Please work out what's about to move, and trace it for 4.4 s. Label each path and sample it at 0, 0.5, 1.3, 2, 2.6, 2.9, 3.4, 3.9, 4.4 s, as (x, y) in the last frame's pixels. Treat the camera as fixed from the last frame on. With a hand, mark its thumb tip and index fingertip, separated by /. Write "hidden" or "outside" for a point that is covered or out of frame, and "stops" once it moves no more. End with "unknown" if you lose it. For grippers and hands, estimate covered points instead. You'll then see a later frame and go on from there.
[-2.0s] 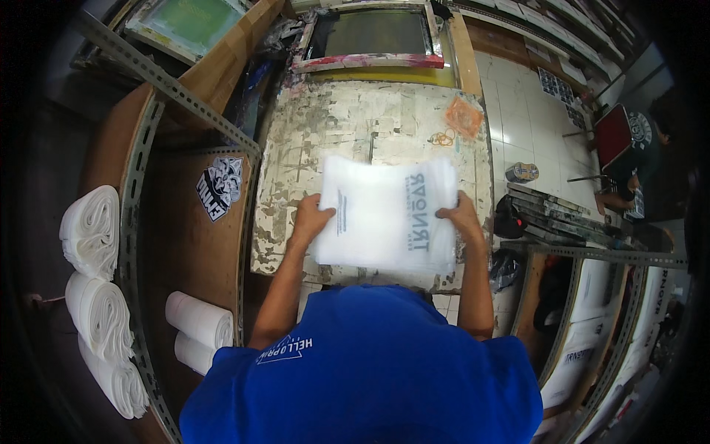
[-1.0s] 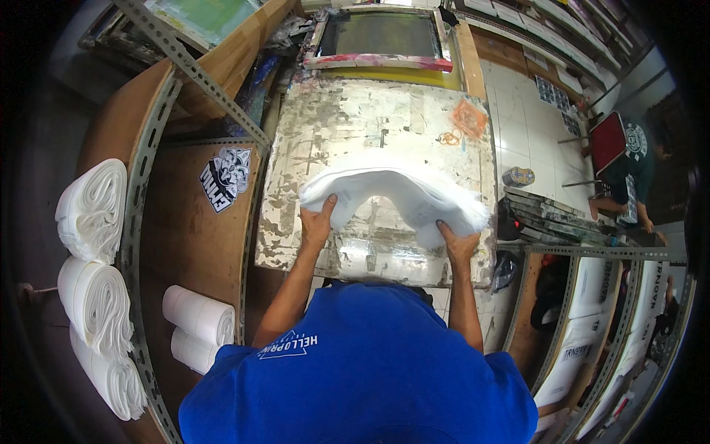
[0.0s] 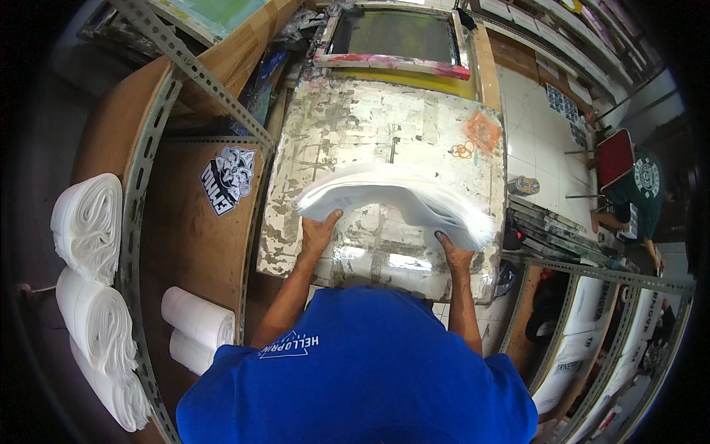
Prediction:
stack of white printed plastic bags: (394, 192) (395, 165) (389, 161) (379, 148) (392, 144) stops
left hand: (340, 208)/(333, 196) (340, 159)/(339, 161) (348, 198)/(346, 172) (336, 187)/(339, 167) (347, 186)/(353, 164) (411, 255)/(423, 239) (469, 364)/(485, 360) (462, 362)/(472, 348) (510, 378)/(512, 368)
right hand: (438, 232)/(449, 222) (445, 168)/(449, 161) (434, 156)/(447, 151) (456, 267)/(474, 260) (405, 379)/(418, 384) (421, 403)/(432, 407) outside unknown

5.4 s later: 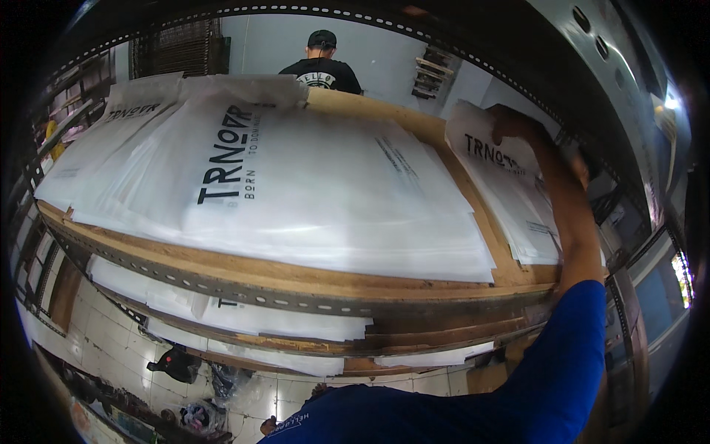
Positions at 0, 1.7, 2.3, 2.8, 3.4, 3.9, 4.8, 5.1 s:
stack of white printed plastic bags: (510, 189) hidden hidden hidden outside outside hidden hidden

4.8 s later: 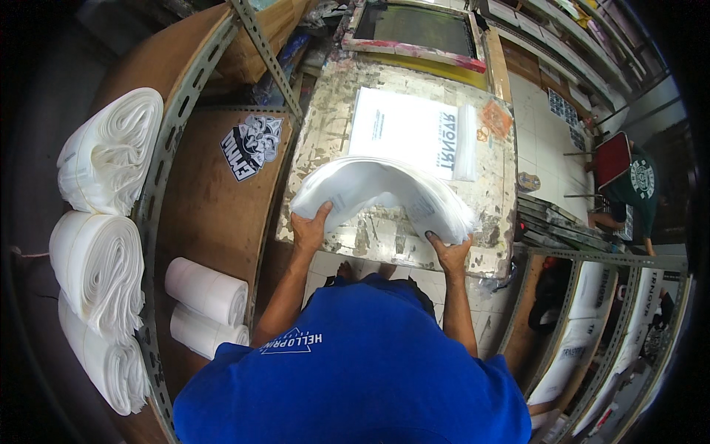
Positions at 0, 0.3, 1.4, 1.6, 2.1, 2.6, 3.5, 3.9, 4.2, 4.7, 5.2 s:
stack of white printed plastic bags: (380, 180) (384, 175) (397, 181) (399, 175) (414, 125) (412, 119) (388, 164) (399, 176) (398, 147) (411, 130) (412, 132)
left hand: (329, 200)/(321, 190) (325, 198)/(315, 187) (329, 184)/(324, 180) (339, 167)/(333, 166) (357, 117)/(352, 114) (363, 111)/(357, 109) (332, 185)/(323, 179) (337, 195)/(337, 184) (345, 149)/(341, 151) (367, 129)/(360, 129) (367, 133)/(354, 122)
right hand: (432, 230)/(447, 216) (433, 223)/(443, 212) (446, 203)/(457, 189) (455, 184)/(458, 170) (465, 138)/(468, 126) (466, 125)/(466, 115) (440, 214)/(452, 201) (435, 219)/(443, 206) (459, 168)/(463, 151) (460, 141)/(459, 136) (458, 142)/(459, 140)

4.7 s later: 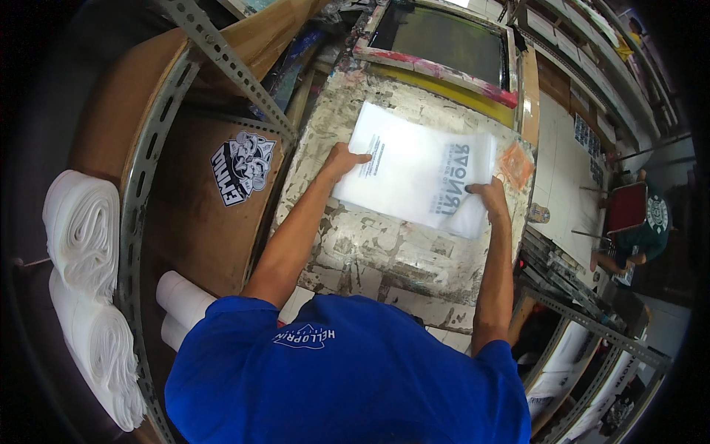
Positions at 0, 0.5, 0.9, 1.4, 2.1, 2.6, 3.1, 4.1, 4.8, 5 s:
left hand: (368, 158)/(361, 155) (367, 161)/(355, 145) (372, 184)/(372, 157) (374, 195)/(374, 158) (363, 191)/(361, 155) (363, 176)/(367, 148) (412, 191)/(418, 172) (436, 366)/(446, 358) (469, 363)/(466, 363) (464, 367)/(461, 367)
right hand: (469, 187)/(470, 179) (466, 187)/(469, 182) (468, 185)/(475, 182) (396, 151)/(412, 133) (412, 166)/(432, 151) (422, 296)/(436, 281) (420, 374)/(429, 371) outside unknown

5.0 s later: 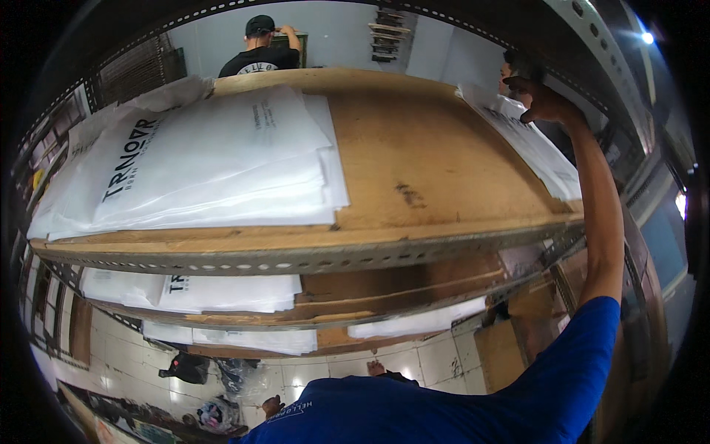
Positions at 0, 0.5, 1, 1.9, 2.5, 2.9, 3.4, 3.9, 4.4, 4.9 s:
stack of white printed plastic bags: (530, 144) (535, 138) (524, 130) (587, 161) outside hidden hidden outside outside outside
left hand: (279, 392)/(282, 395) (346, 405)/(344, 407) (341, 416)/(338, 419) outside outside/(345, 440) outside outside unknown
right hand: (524, 123)/(506, 82) (511, 111)/(483, 83) (515, 101)/(489, 76) (632, 176)/(616, 132) unknown

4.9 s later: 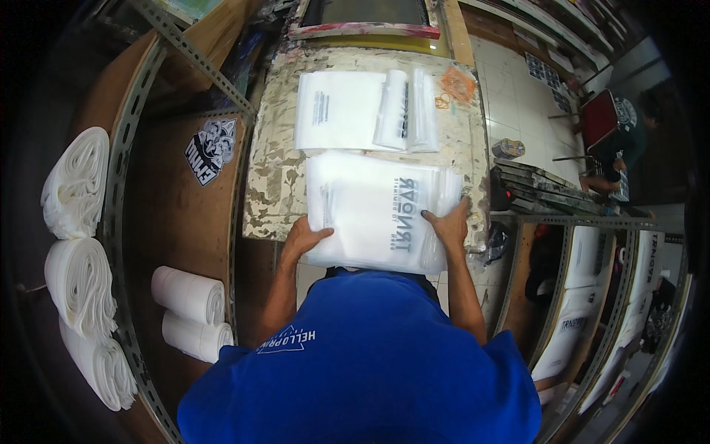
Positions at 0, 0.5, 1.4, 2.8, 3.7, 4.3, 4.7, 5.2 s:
stack of white printed plastic bags: (379, 213) (380, 214) (385, 216) (375, 218) (379, 214) (382, 213) (386, 212) (389, 175)
left hand: (329, 227)/(322, 220) (333, 218)/(316, 207) (317, 216)/(318, 219) (313, 211)/(320, 212) (328, 215)/(316, 203) (329, 227)/(325, 217) (334, 212)/(328, 217) (321, 210)/(315, 202)
right hand: (425, 214)/(463, 199) (426, 215)/(451, 202) (473, 203)/(473, 206) (437, 211)/(442, 200) (428, 212)/(452, 199) (436, 215)/(442, 197) (437, 216)/(443, 197) (452, 220)/(475, 195)

